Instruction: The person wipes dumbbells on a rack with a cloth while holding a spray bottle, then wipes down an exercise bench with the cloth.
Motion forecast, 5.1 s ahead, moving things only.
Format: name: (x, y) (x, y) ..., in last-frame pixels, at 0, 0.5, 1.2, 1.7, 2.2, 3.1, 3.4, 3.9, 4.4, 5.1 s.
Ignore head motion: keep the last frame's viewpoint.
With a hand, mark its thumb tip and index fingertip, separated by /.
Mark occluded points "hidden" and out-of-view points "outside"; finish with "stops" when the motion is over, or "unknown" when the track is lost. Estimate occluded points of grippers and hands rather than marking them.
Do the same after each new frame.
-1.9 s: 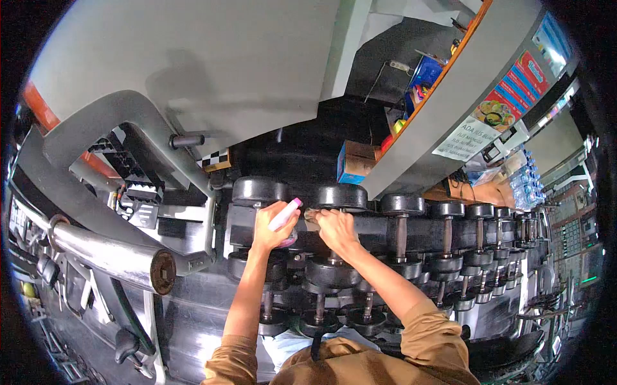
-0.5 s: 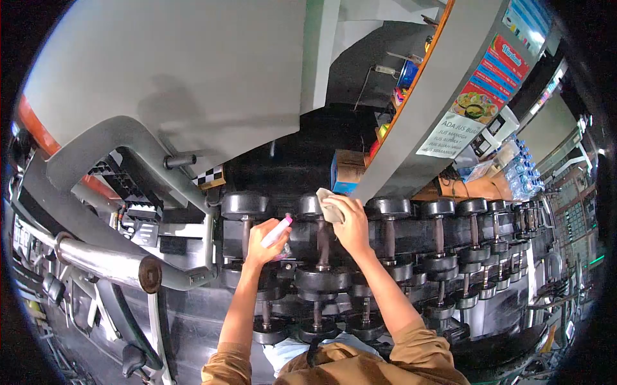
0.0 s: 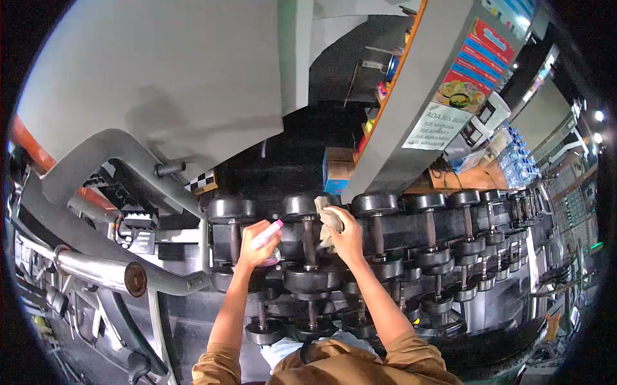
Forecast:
clear spray bottle with pink nozzle: (268, 245) (333, 280) (349, 301) (342, 295) stops
beige cleaning cloth: (328, 219) (392, 273) (405, 281) (391, 279) (380, 278) (396, 273) (398, 274) (400, 272) (378, 279) (374, 283)
left hand: (279, 236)/(275, 236) (364, 265)/(356, 263) (378, 274)/(371, 278) (363, 267)/(365, 268) (362, 270)/(364, 272) (365, 273)/(367, 271) (365, 273)/(367, 271) (362, 271)/(365, 271) (358, 267)/(359, 275) (346, 263)/(350, 274)
right hand: (330, 227)/(328, 208) (409, 265)/(412, 254) (403, 282)/(412, 269) (391, 287)/(398, 270) (380, 289)/(382, 274) (396, 283)/(402, 266) (405, 262)/(407, 257) (401, 267)/(405, 260) (381, 288)/(378, 272) (350, 276)/(350, 276)

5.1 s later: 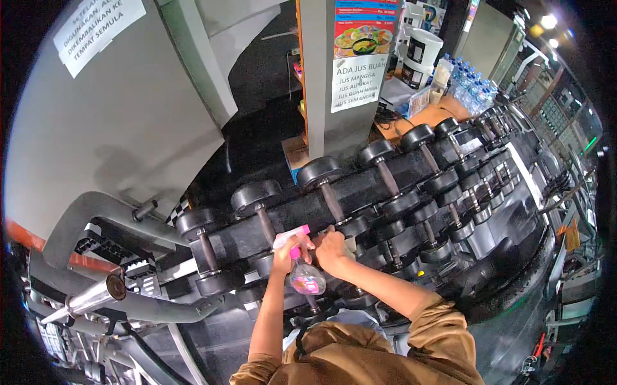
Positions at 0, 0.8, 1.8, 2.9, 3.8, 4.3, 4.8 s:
beige cleaning cloth: (346, 248) (356, 251) (358, 247) (327, 254) (349, 256) stops
right hand: (319, 248)/(320, 248) (355, 249)/(362, 237) (371, 232)/(374, 229) (331, 241)/(324, 240) (357, 245)/(358, 245) (354, 241)/(355, 240) (355, 243)/(355, 241)

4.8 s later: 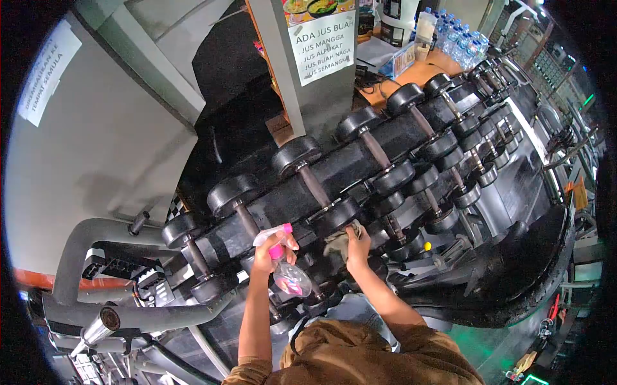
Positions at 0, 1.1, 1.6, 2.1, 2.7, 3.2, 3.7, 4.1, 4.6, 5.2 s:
clear spray bottle with pink nozzle: (287, 268) (301, 245) (296, 241) (298, 245) (298, 243) stops
beige cleaning cloth: (340, 241) (343, 186) (325, 181) (320, 188) (320, 201) (310, 194) (317, 174) (332, 176) (332, 183) (313, 196)
left hand: (275, 233)/(288, 245) (298, 193)/(305, 196) (288, 193)/(297, 201) (284, 202)/(295, 203) (283, 199)/(294, 201) (282, 198)/(293, 200) (282, 198)/(294, 201) (281, 198)/(293, 208) (281, 198)/(293, 200) (277, 199)/(289, 198)
right hand: (347, 227)/(347, 225) (340, 180)/(341, 167) (322, 179)/(309, 167) (321, 197)/(312, 192) (319, 197)/(316, 194) (318, 192)/(307, 189) (314, 177)/(310, 167) (324, 177)/(325, 169) (323, 188)/(327, 183) (315, 199)/(310, 196)

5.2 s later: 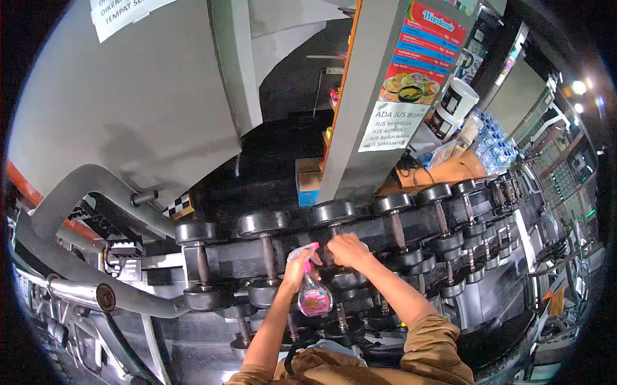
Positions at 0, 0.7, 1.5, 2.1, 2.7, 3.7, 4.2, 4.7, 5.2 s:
clear spray bottle with pink nozzle: (312, 286) (307, 263) (304, 258) (286, 248) stops
beige cleaning cloth: (335, 253) (361, 233) (346, 238) (314, 246) (336, 237) (334, 249) (329, 238) (316, 245) (322, 222)
left hand: (310, 247)/(317, 249) (315, 215)/(320, 229) (332, 225)/(326, 236) (308, 216)/(307, 222) (301, 219)/(308, 219) (298, 217)/(306, 218) (296, 215)/(304, 216) (297, 215)/(304, 214) (295, 215)/(301, 219)
right hand: (336, 256)/(333, 252) (357, 233)/(358, 218) (348, 226)/(351, 227) (322, 232)/(327, 231) (351, 219)/(356, 224) (346, 227)/(353, 229) (330, 229)/(339, 229) (316, 232)/(323, 231) (328, 231)/(322, 218)

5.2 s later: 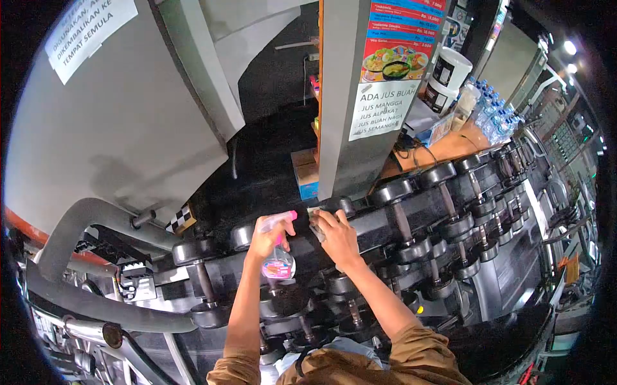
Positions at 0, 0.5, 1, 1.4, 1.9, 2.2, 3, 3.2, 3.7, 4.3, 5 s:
clear spray bottle with pink nozzle: (279, 254) (279, 253) (279, 253) (279, 253) (279, 253) (279, 253) (279, 253) (273, 264) (236, 367) outside (236, 384)
beige cleaning cloth: (317, 224) (336, 229) (351, 240) (348, 228) (346, 220) (349, 210) (337, 227) (354, 266) (317, 355) outside outside
left hand: (286, 223)/(293, 226) (286, 223)/(294, 222) (286, 222)/(294, 223) (285, 222)/(294, 222) (284, 221)/(292, 221) (282, 220)/(291, 223) (275, 211)/(287, 219) (277, 219)/(285, 233) (245, 350)/(256, 343) (244, 378)/(245, 377) (242, 372)/(244, 367)
right hand: (325, 233)/(316, 221) (338, 223)/(327, 209) (356, 207)/(356, 203) (344, 213)/(345, 200) (300, 228)/(304, 229) (314, 221)/(314, 218) (338, 233)/(332, 223) (353, 259)/(351, 243) (322, 338)/(319, 334) outside/(294, 382) outside/(292, 380)

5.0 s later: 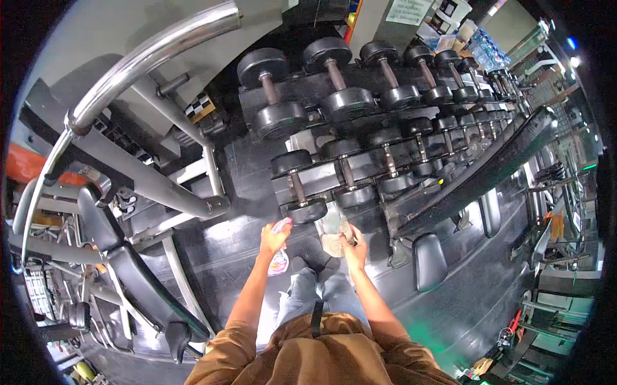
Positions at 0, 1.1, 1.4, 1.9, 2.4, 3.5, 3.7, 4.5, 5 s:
clear spray bottle with pink nozzle: (279, 250) (277, 216) (289, 216) (284, 218) (281, 220) (255, 240) (252, 246) (262, 235) (286, 212)
beige cleaning cloth: (336, 238) (305, 214) (317, 215) (320, 209) (323, 221) (277, 225) (269, 219) (282, 237) (300, 233)
left hand: (289, 224)/(287, 223) (291, 215)/(286, 211) (301, 219)/(294, 209) (300, 216)/(292, 207) (300, 219)/(290, 208) (264, 226)/(259, 226) (261, 232)/(257, 232) (272, 225)/(268, 224) (304, 215)/(289, 210)
right hand: (340, 234)/(348, 225) (302, 222)/(305, 209) (323, 206)/(330, 201) (320, 210)/(327, 201) (327, 203)/(325, 211) (283, 223)/(290, 224) (281, 217)/(283, 222) (289, 234)/(290, 234) (307, 230)/(307, 229)

